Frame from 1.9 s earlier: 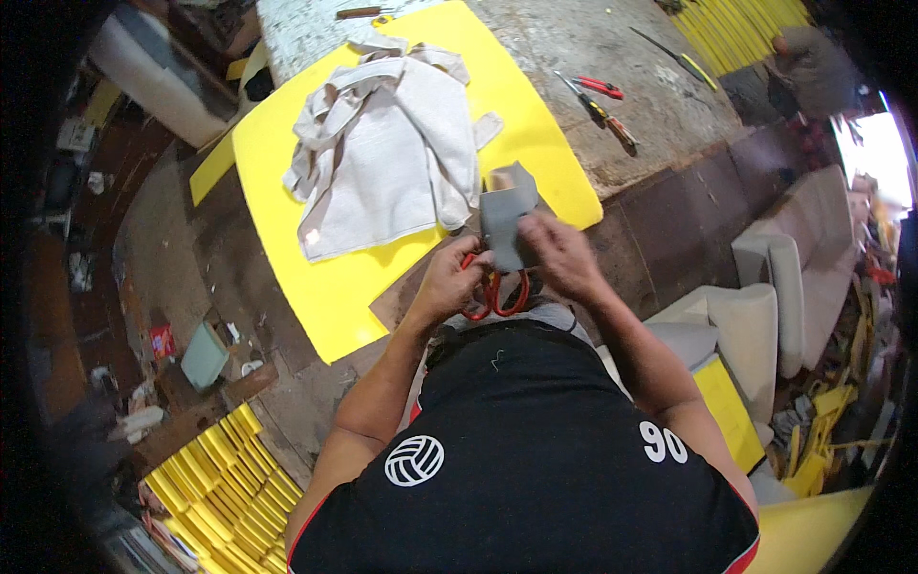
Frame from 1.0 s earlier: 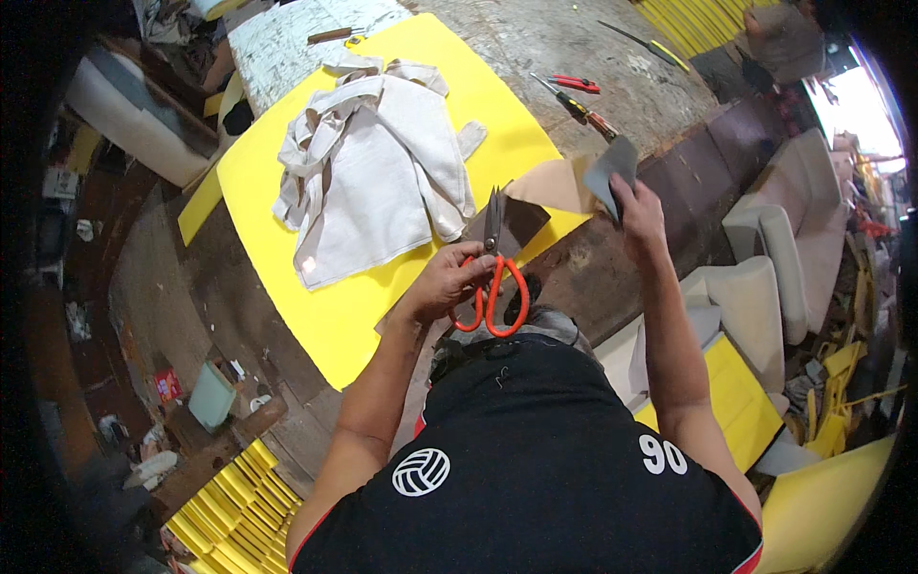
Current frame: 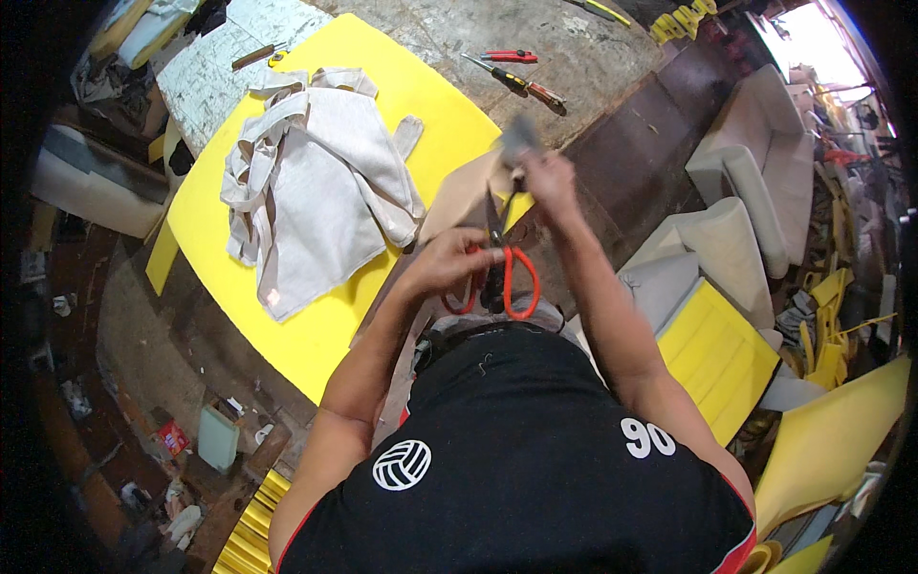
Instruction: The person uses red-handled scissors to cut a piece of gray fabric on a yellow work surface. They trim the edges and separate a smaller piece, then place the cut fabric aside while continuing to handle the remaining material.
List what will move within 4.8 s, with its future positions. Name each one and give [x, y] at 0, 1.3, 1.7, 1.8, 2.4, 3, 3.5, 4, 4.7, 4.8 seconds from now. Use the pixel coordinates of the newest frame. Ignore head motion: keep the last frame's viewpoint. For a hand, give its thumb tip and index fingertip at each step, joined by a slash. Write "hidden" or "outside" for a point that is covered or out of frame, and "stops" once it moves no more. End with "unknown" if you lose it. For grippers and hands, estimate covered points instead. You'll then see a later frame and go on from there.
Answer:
red-handled scissors: [498, 255] [608, 240] [676, 181] [691, 184] [720, 139] [747, 101] [759, 76] [761, 64] [760, 44] [763, 42]
gray fabric scrap with tan backing: [502, 158] [647, 157] [732, 198] [726, 190] [724, 127] [748, 97] [763, 84] [759, 74] [764, 58] [764, 41]
left hand: [504, 254]/[494, 264] [613, 234]/[598, 236] [681, 181]/[671, 188] [696, 184]/[687, 188] [725, 138]/[720, 142] [749, 101]/[744, 102] [760, 74]/[760, 78] [760, 60]/[761, 66] [761, 40]/[760, 45] [763, 39]/[762, 42]
right hand: [525, 154]/[525, 171] [655, 169]/[652, 184] [736, 202]/[728, 198] [734, 196]/[723, 190] [729, 129]/[721, 130] [754, 103]/[750, 104] [767, 90]/[762, 89] [767, 80]/[758, 81] [766, 65]/[764, 64] [772, 67]/[770, 67]

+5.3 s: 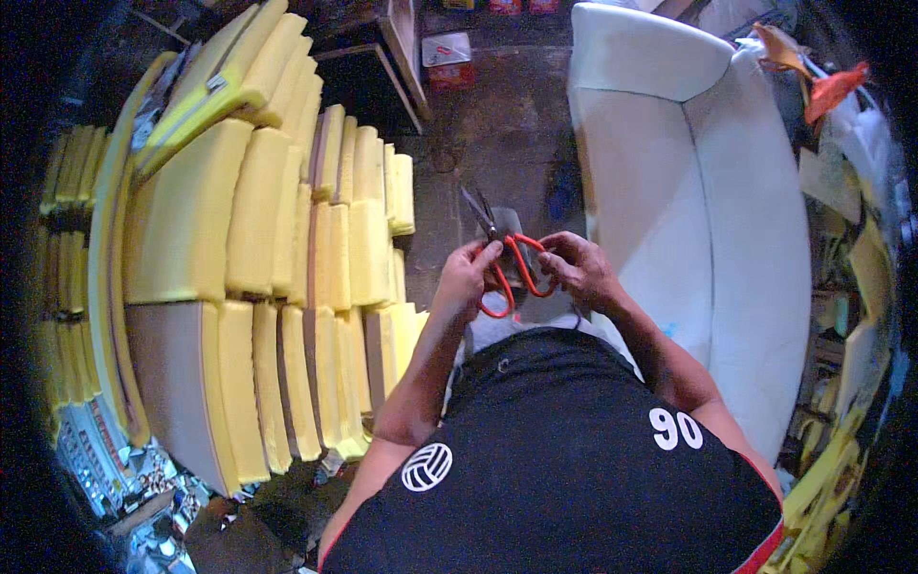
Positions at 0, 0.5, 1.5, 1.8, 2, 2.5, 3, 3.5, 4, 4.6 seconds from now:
red-handled scissors: [503, 248] [499, 125] outside outside outside outside outside outside outside outside
gray fabric scrap with tan backing: [506, 230] [505, 108] outside outside outside outside outside outside outside outside
left hand: [496, 242]/[506, 243] [501, 118]/[507, 122] outside outside outside outside outside outside outside outside
right hand: [544, 256]/[541, 248] [535, 129]/[533, 129] outside outside outside outside outside outside outside outside

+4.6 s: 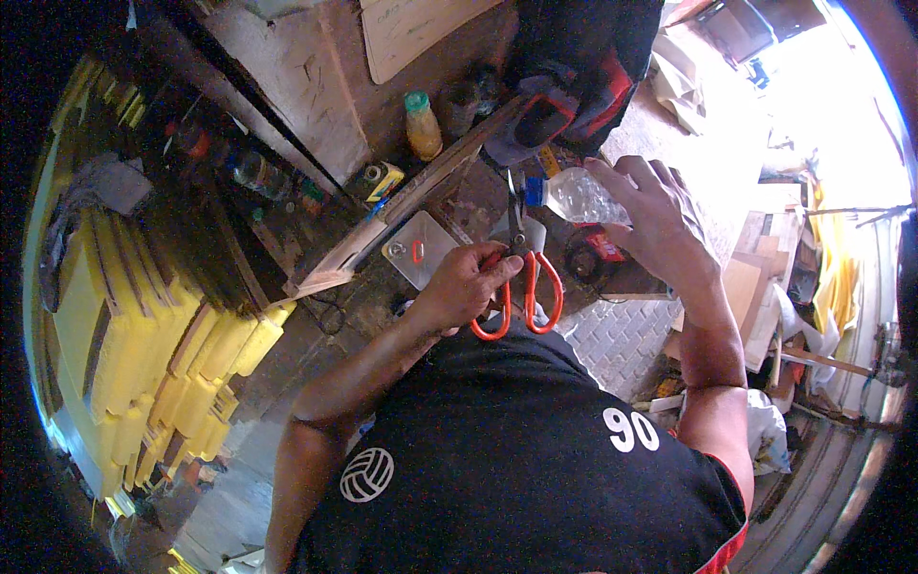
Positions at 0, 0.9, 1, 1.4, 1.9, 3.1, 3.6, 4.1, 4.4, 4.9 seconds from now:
red-handled scissors: [519, 260] [525, 252] [525, 249] [524, 241] [514, 232] [449, 235] [479, 228] [486, 246] stops
gray fabric scrap with tan backing: [531, 234] [537, 228] [537, 227] [536, 217] [526, 208] [455, 207] [515, 192] [500, 202] [500, 211] [493, 193]
clear plastic bottle with blue cap: [584, 195] [588, 179] [587, 179] [576, 166] [580, 157] [511, 74] stops
left hand: [519, 260]/[522, 270] [528, 249]/[531, 255] [529, 248]/[531, 252] [527, 240]/[530, 244] [510, 231]/[514, 236] [443, 237]/[451, 238] [472, 225]/[478, 224] [481, 238]/[487, 244] [484, 239]/[492, 244] [477, 247]/[479, 252]
right hand: [621, 227]/[599, 163] [626, 210]/[598, 146] [626, 210]/[598, 146] [618, 194]/[590, 131] [610, 188]/[594, 128] [493, 141]/[497, 133] [534, 171]/[528, 170] [510, 192]/[511, 182] [504, 190]/[505, 184] [496, 176]/[501, 169]

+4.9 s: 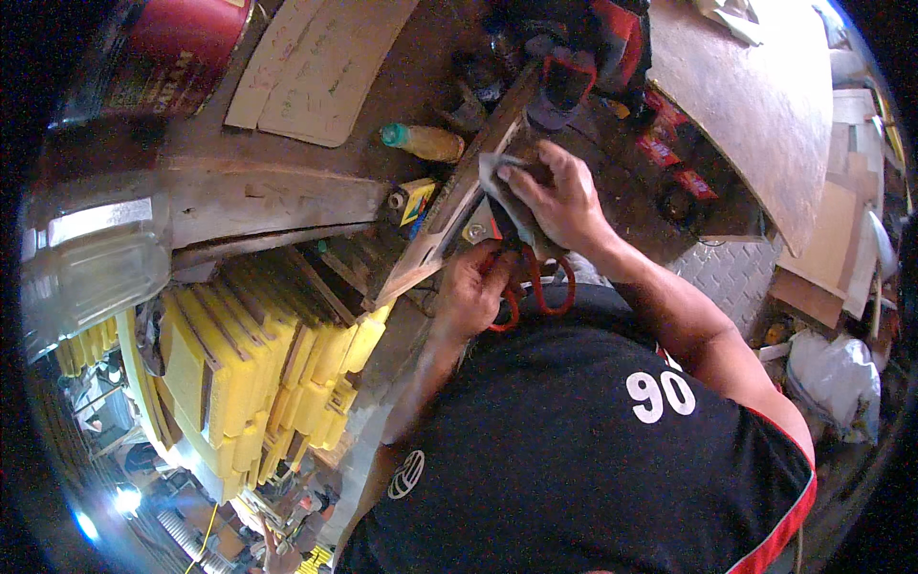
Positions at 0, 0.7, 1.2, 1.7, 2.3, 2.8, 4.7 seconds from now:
red-handled scissors: [519, 258] [504, 251] [509, 285] [494, 246] [519, 289] [518, 304] [516, 300]
gray fabric scrap with tan backing: [514, 198] [534, 226] [506, 220] [543, 198] [506, 233] [506, 255] [501, 248]
left hand: [510, 257]/[516, 259] [491, 249]/[500, 246] [490, 266]/[500, 253] [485, 252]/[492, 253] [500, 270]/[492, 266] [500, 269]/[494, 265] [488, 275]/[488, 274]
right hand: [509, 182]/[518, 167] [522, 180]/[519, 184] [497, 187]/[501, 189] [532, 157]/[531, 158] [502, 207]/[522, 191] [492, 212]/[526, 202] [494, 212]/[511, 195]

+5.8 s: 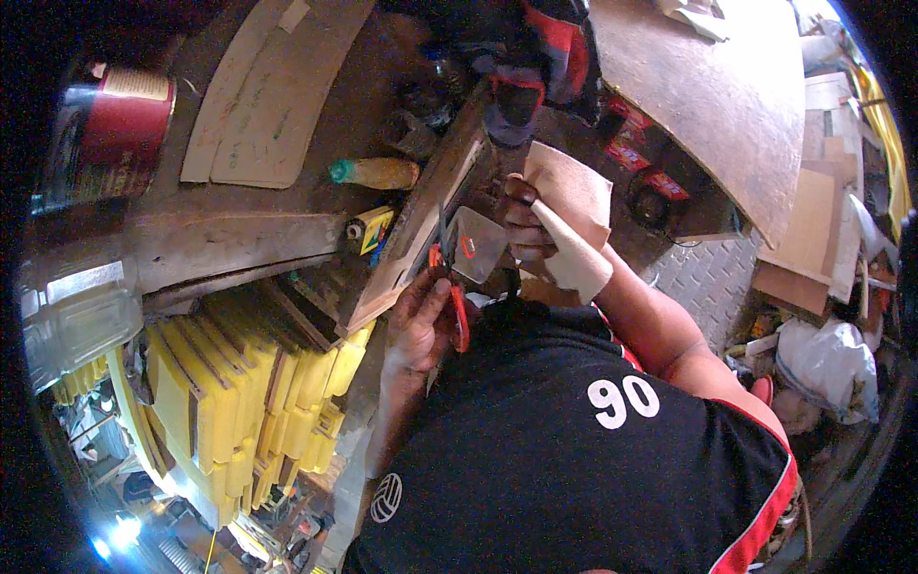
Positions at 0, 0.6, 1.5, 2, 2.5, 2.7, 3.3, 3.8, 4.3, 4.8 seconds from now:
red-handled scissors: [446, 273] [418, 238] [417, 234] [417, 246] [434, 244] [432, 247] [432, 254] [387, 256] [403, 257] [434, 263]
gray fabric scrap with tan backing: [571, 215] [465, 257] [459, 263] [547, 219] [496, 273] [492, 276] [487, 274] [530, 277] [527, 262] [492, 260]
left hand: [439, 285]/[451, 272] [449, 280]/[422, 243] [441, 274]/[425, 241] [426, 261]/[413, 244] [449, 268]/[428, 240] [443, 270]/[423, 244] [439, 269]/[417, 244] [400, 267]/[381, 252] [419, 274]/[400, 252] [404, 287]/[437, 260]
right hand: [543, 190]/[525, 193] [463, 206]/[469, 213] [446, 217]/[457, 213] [545, 167]/[542, 182] [476, 252]/[486, 235] [467, 253]/[481, 242] [484, 254]/[469, 231] [511, 252]/[521, 237] [519, 239]/[519, 226] [480, 218]/[480, 222]

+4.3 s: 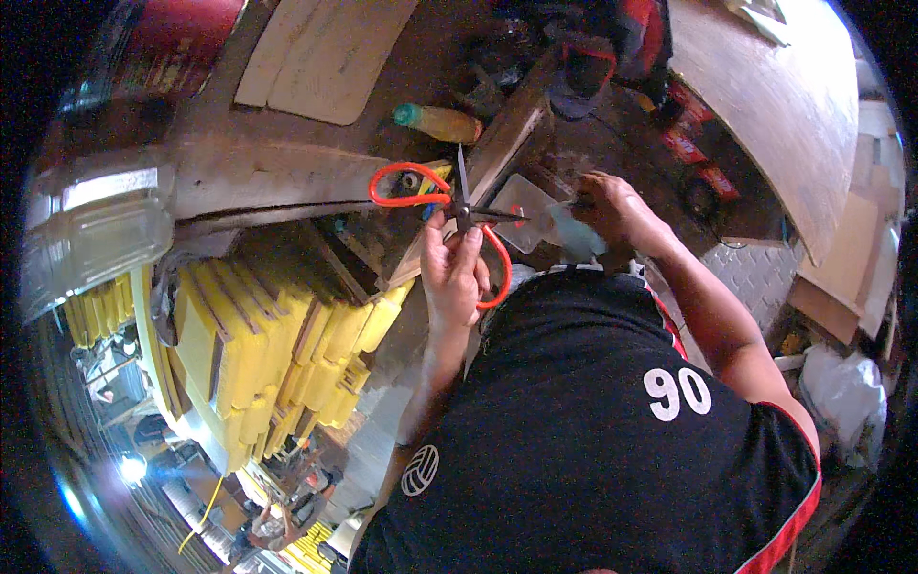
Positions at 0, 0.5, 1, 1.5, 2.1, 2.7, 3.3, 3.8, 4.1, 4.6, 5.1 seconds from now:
red-handled scissors: [460, 211] [493, 220] [502, 222] [504, 222] [500, 223] [428, 316] [403, 412] [405, 454] [388, 456] [361, 468] [356, 483]
gray fabric scrap with tan backing: [584, 232] [556, 222] [551, 241] [544, 237] [533, 220] [475, 280] [418, 380] [403, 445] [380, 432] [330, 424] [347, 476]
left hand: [476, 230]/[456, 206] [459, 241]/[496, 217] [502, 233]/[497, 205] [513, 247]/[507, 214] [525, 254]/[506, 224] [456, 329]/[432, 309] [417, 422]/[405, 405] [414, 460]/[404, 451] [395, 461]/[388, 453] [361, 470]/[364, 466] [356, 486]/[357, 481]
right hand: [579, 208]/[579, 195] [549, 177]/[546, 182] [517, 195]/[530, 189] [529, 203]/[537, 192] [518, 196]/[529, 178] [438, 267]/[449, 245] [395, 384]/[397, 368] [386, 453]/[386, 438] [362, 443]/[363, 424] [319, 429]/[323, 421] [346, 482]/[344, 477]

